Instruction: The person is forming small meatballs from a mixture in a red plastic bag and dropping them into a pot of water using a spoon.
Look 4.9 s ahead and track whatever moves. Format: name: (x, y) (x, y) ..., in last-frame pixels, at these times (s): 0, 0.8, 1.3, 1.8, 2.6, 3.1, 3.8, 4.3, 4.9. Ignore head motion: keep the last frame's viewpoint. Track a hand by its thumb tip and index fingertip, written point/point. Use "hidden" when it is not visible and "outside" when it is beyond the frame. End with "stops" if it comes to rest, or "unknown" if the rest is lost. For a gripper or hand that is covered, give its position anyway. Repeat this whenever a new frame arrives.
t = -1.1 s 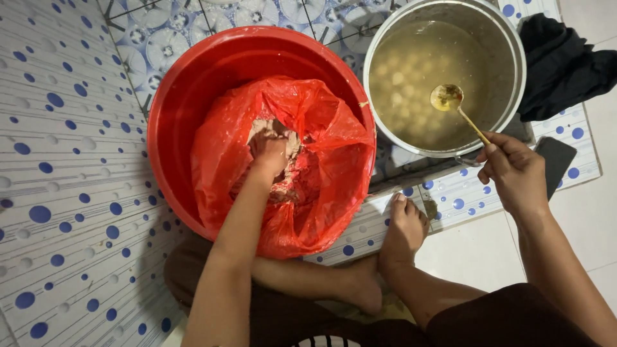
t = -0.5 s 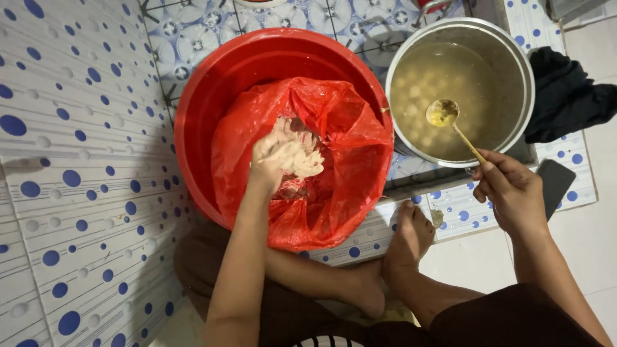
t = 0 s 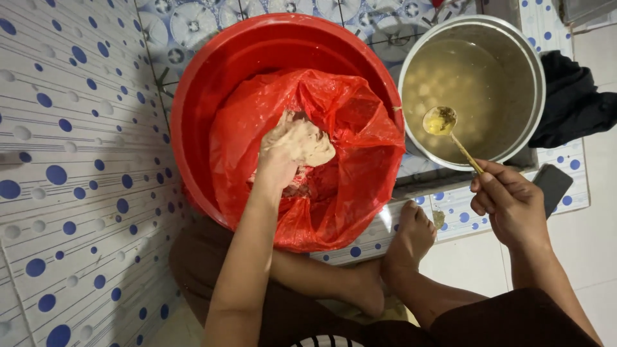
gold metal spoon: (453, 136) (437, 138) (438, 139) (438, 140) (435, 141) (433, 142) (362, 136) (327, 139) (329, 154)
handful of pale meat paste: (303, 142) (297, 150) (297, 151) (299, 152) (299, 152) (302, 152) (301, 150) (300, 154) (300, 157)
left hand: (297, 133)/(298, 122) (296, 133)/(305, 148) (321, 151)/(308, 139) (312, 148)/(306, 154) (306, 141)/(295, 149) (327, 155)/(317, 147) (331, 151)/(323, 139) (329, 147)/(318, 150) (320, 158)/(309, 152)
right hand: (484, 176)/(474, 163) (470, 174)/(457, 163) (468, 175)/(457, 164) (468, 176)/(456, 163) (467, 177)/(454, 165) (465, 177)/(454, 164) (406, 170)/(394, 156) (374, 176)/(359, 162) (366, 183)/(354, 174)

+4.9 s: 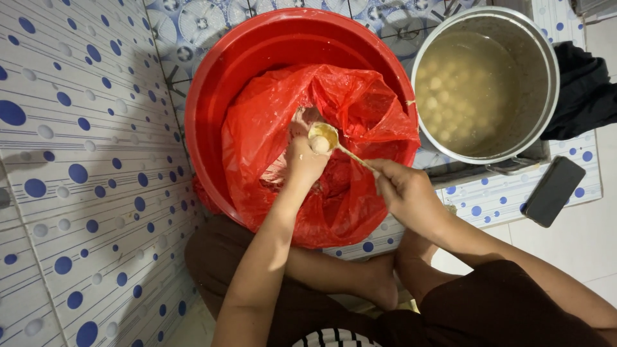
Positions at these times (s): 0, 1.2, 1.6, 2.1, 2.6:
gold metal spoon: (341, 148) (488, 90) (486, 106) (503, 95) (497, 102)
left hand: (329, 154)/(318, 147) (317, 171)/(311, 145) (313, 171)/(308, 155) (331, 161)/(318, 143) (307, 133)/(306, 125)
right hand: (379, 177)/(366, 168) (502, 117)/(498, 106) (499, 126)/(492, 119) (513, 122)/(508, 116) (517, 139)/(509, 128)

